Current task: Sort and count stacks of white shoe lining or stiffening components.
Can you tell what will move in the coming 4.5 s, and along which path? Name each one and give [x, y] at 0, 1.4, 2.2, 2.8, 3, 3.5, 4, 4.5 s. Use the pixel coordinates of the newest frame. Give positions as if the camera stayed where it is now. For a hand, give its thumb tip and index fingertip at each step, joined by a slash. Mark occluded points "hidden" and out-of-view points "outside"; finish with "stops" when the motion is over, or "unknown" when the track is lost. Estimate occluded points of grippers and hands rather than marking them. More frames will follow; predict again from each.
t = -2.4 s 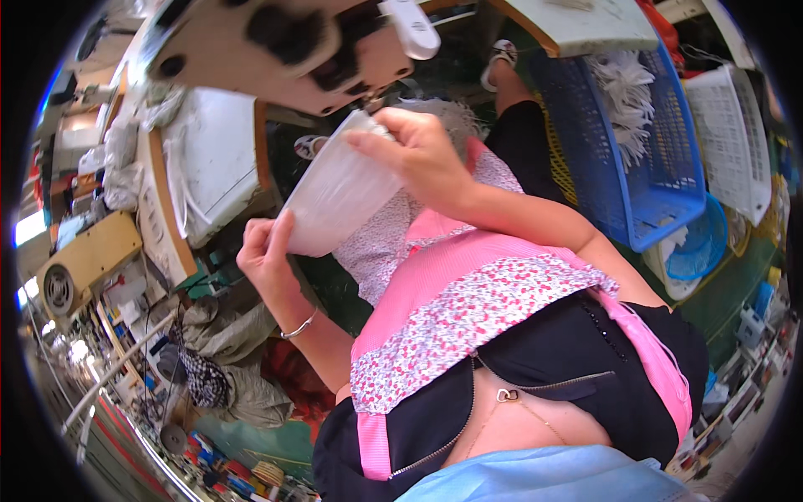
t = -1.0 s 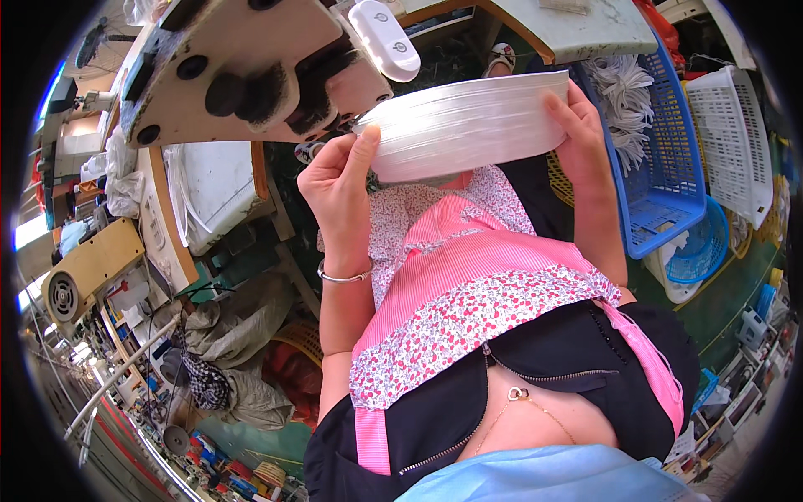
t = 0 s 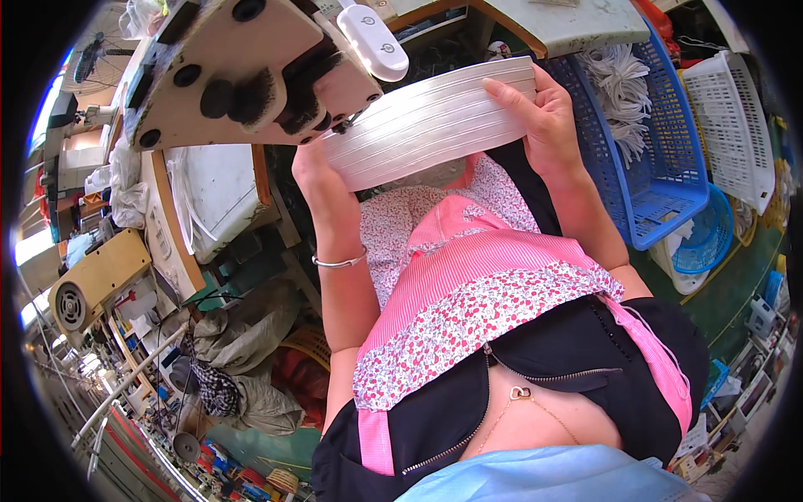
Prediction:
white lining strips: [429, 124] [314, 184] [464, 122] [459, 115] [461, 114] [439, 115] [431, 120] [363, 140]
left hand: [310, 125]/[320, 113] [236, 202]/[250, 197] [375, 144]/[387, 143] [362, 136]/[370, 143] [361, 138]/[367, 143] [328, 147]/[338, 154] [311, 130]/[322, 124] [257, 152]/[272, 161]
right hand: [495, 90]/[490, 76] [343, 159]/[337, 159] [554, 97]/[542, 86] [548, 90]/[532, 77] [540, 103]/[530, 77] [510, 98]/[505, 74] [506, 111]/[499, 83] [426, 128]/[416, 109]

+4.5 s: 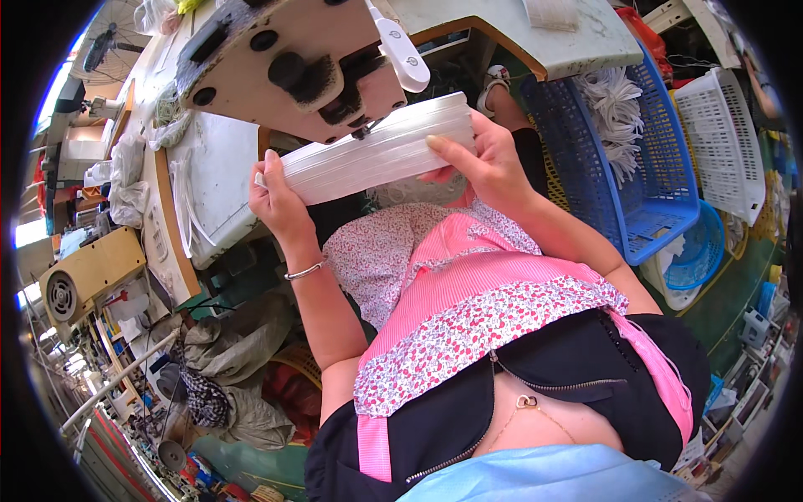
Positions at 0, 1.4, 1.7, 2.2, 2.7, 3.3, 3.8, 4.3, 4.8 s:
white lining strips: [374, 151] [468, 132] [462, 127] [454, 125] [433, 131] [403, 142] [323, 174] [398, 239] [467, 134]
left hand: [267, 156]/[281, 167] [385, 146]/[396, 155] [379, 145]/[386, 152] [359, 150]/[362, 147] [323, 149]/[332, 146] [287, 154]/[300, 163] [241, 184]/[252, 190] [232, 237]/[257, 230] [379, 146]/[381, 152]
right hand: [436, 141]/[427, 123] [545, 118]/[530, 108] [541, 111]/[527, 101] [525, 111]/[515, 99] [503, 113]/[495, 100] [478, 132]/[461, 117] [363, 161]/[351, 160] [454, 189]/[435, 187] [549, 123]/[530, 117]

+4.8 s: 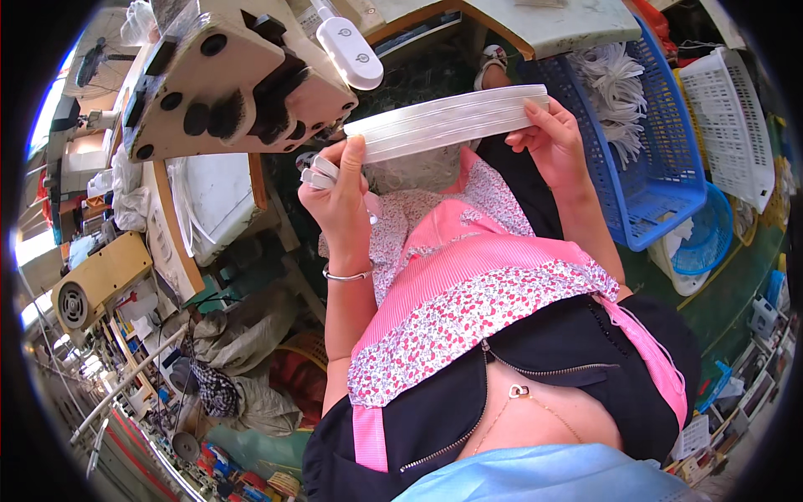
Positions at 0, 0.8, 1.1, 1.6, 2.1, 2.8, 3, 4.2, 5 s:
white lining strips: [445, 120] [429, 96] [419, 100] [406, 115] [379, 126] [316, 159] [295, 171] [421, 99] [422, 99]
left hand: [354, 140]/[359, 146] [345, 140]/[347, 146] [331, 144]/[336, 148] [298, 146]/[322, 154] [281, 147]/[296, 151] [231, 170]/[240, 172] [220, 193]/[229, 190] [360, 138]/[362, 146] [349, 140]/[350, 145]
right hand: [534, 104]/[515, 99] [489, 87]/[469, 83] [424, 109]/[413, 111] [397, 133]/[387, 130] [366, 145]/[360, 143] [339, 158]/[331, 164] [311, 171]/[302, 172] [436, 103]/[422, 106] [430, 108]/[414, 107]

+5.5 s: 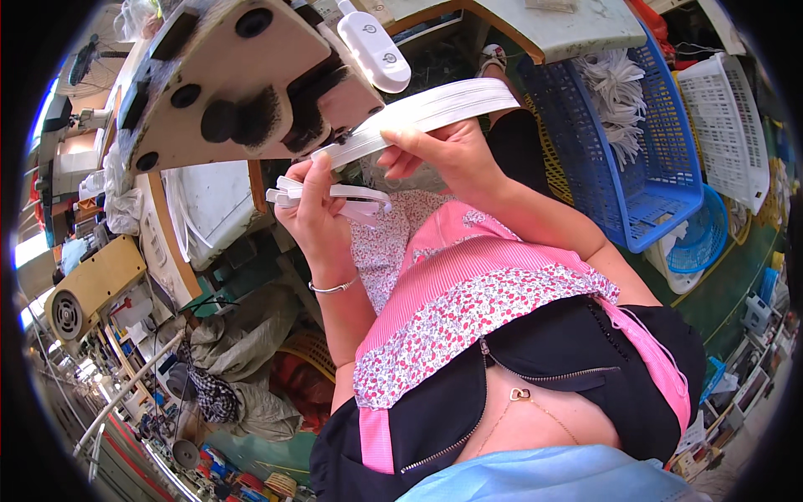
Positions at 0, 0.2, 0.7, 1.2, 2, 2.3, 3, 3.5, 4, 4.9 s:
white lining strips: [414, 114] [405, 116] [388, 130] [341, 146] [286, 181] [309, 215] [325, 175] [309, 175] [319, 212] [442, 103]
left hand: [317, 159]/[320, 164] [298, 160]/[314, 158] [288, 146]/[289, 157] [248, 156]/[252, 168] [217, 206]/[229, 212] [231, 240]/[238, 246] [239, 227]/[246, 233] [223, 225]/[230, 228] [237, 238]/[244, 246] [367, 139]/[373, 139]
right hand: [396, 134]/[386, 138] [377, 141]/[370, 147] [422, 131]/[403, 140] [416, 125]/[394, 136] [333, 151]/[327, 169] [324, 214]/[307, 200] [381, 151]/[380, 147] [363, 149]/[366, 149] [355, 206]/[343, 190] [452, 100]/[432, 97]

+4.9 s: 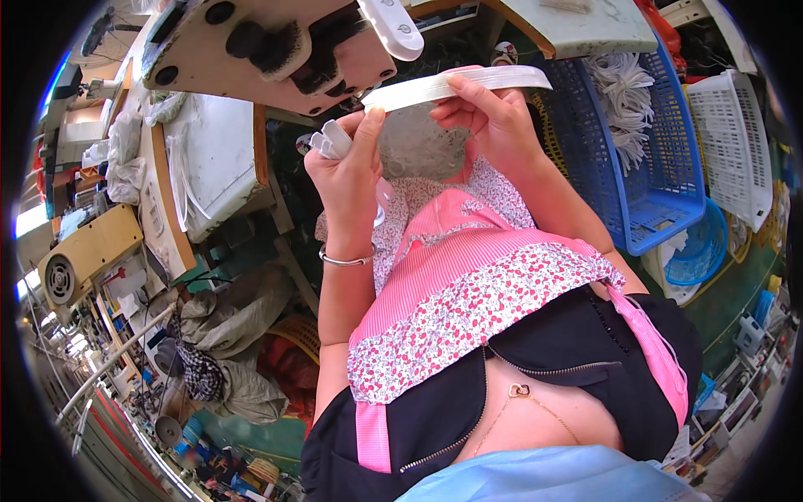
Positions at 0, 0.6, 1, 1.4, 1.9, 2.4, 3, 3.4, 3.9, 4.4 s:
white lining strips: [452, 83] [448, 73] [443, 74] [434, 70] [416, 88] [407, 87] [398, 97] [365, 110] [311, 128] [257, 167]
left hand: [375, 112]/[381, 113] [368, 108]/[372, 111] [351, 114]/[359, 116] [356, 113]/[362, 114] [320, 125]/[336, 136] [322, 110]/[356, 122] [295, 118]/[301, 138] [263, 127]/[270, 146] [221, 143]/[231, 163] [206, 178]/[214, 186]
right hand: [462, 81]/[442, 78] [448, 79]/[436, 77] [432, 87]/[425, 83] [438, 81]/[422, 83] [402, 101]/[391, 98] [396, 101]/[383, 102] [430, 96]/[428, 96] [409, 103]/[398, 104] [402, 104]/[400, 109] [371, 124]/[386, 140]

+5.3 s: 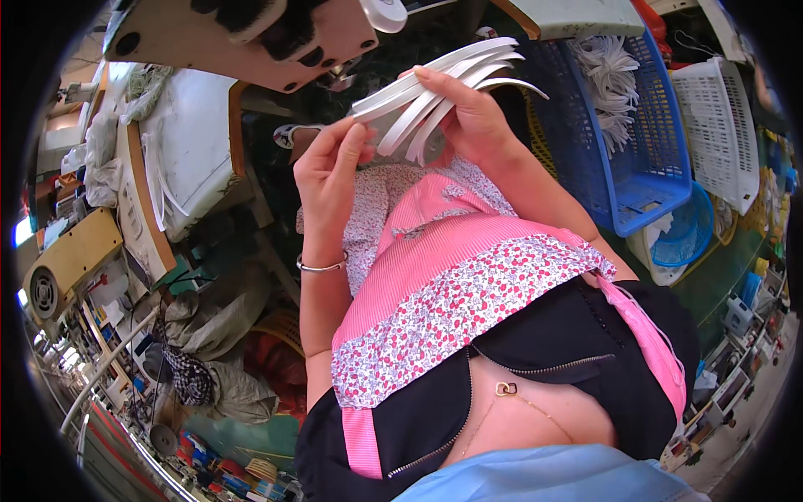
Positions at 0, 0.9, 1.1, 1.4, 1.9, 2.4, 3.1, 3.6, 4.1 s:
white lining strips: [433, 88] [431, 63] [428, 51] [405, 60] [412, 62] [398, 68] [402, 66] [410, 68] [403, 74]
left hand: [367, 134]/[365, 119] [339, 94]/[345, 91] [332, 100]/[338, 99] [300, 120]/[313, 120] [308, 115]/[314, 111] [312, 115]/[316, 103] [308, 108]/[312, 108] [285, 128]/[290, 129] [257, 161]/[264, 155]
right hand: [429, 69]/[405, 76] [415, 59]/[398, 55] [401, 61]/[392, 50] [369, 83]/[366, 68] [377, 73]/[369, 66] [361, 86]/[357, 75] [371, 81]/[364, 73] [379, 78]/[376, 69] [373, 77]/[368, 72]

